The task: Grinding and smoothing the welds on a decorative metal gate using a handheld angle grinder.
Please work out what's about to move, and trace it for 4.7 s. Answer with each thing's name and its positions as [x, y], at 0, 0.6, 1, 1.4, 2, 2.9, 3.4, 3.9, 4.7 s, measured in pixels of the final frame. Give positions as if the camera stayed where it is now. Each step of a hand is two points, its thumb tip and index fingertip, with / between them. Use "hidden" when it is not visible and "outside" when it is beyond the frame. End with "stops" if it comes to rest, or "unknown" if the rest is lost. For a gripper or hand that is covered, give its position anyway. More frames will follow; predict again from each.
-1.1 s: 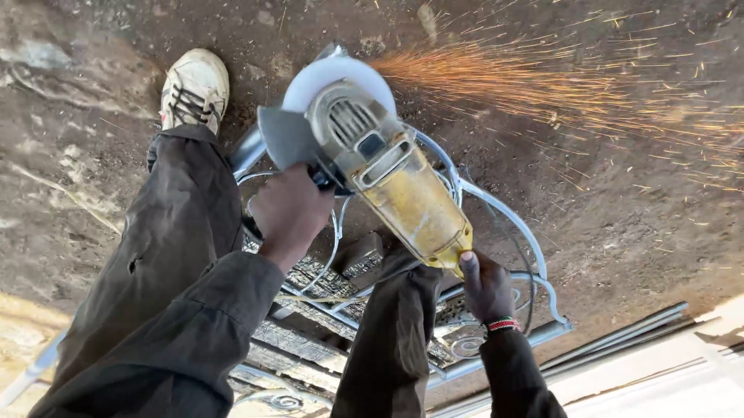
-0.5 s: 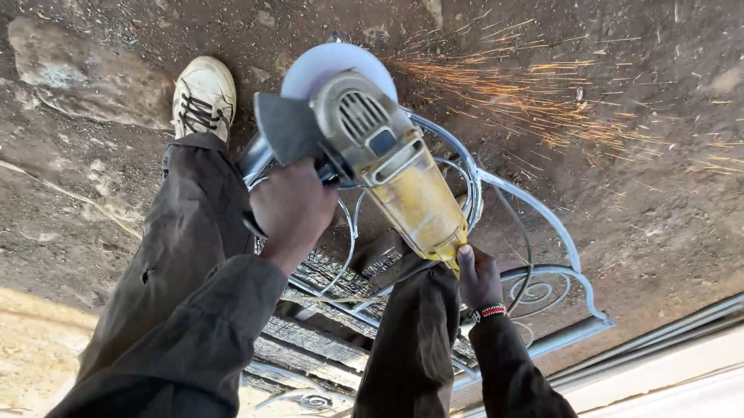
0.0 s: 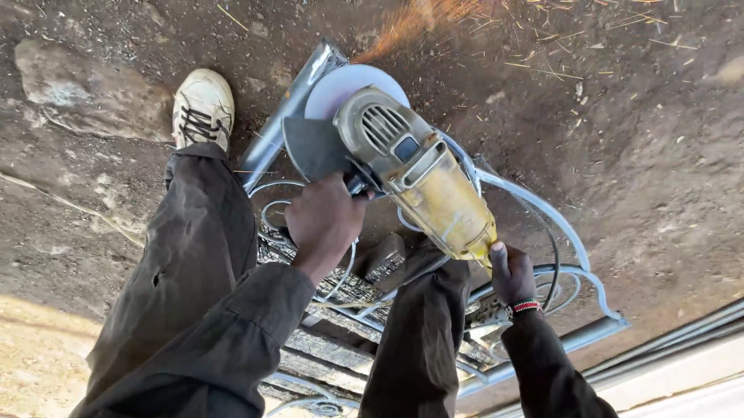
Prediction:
yellow angle grinder: [416, 172] [394, 173] [409, 167] [397, 160] [379, 163] [352, 136] [293, 101] [300, 137] [395, 155]
left hand: [362, 200]/[348, 197] [351, 197]/[324, 198] [362, 193]/[339, 190] [341, 183]/[322, 179] [326, 196]/[302, 200] [293, 131]/[273, 150] [238, 131]/[222, 132] [235, 166]/[222, 173] [321, 167]/[296, 170]
right hand: [500, 242]/[492, 269] [469, 245]/[462, 263] [484, 245]/[474, 263] [468, 246]/[459, 263] [471, 246]/[461, 260] [439, 241]/[448, 300] [367, 173]/[393, 215] [412, 232]/[422, 282] [492, 262]/[492, 315]

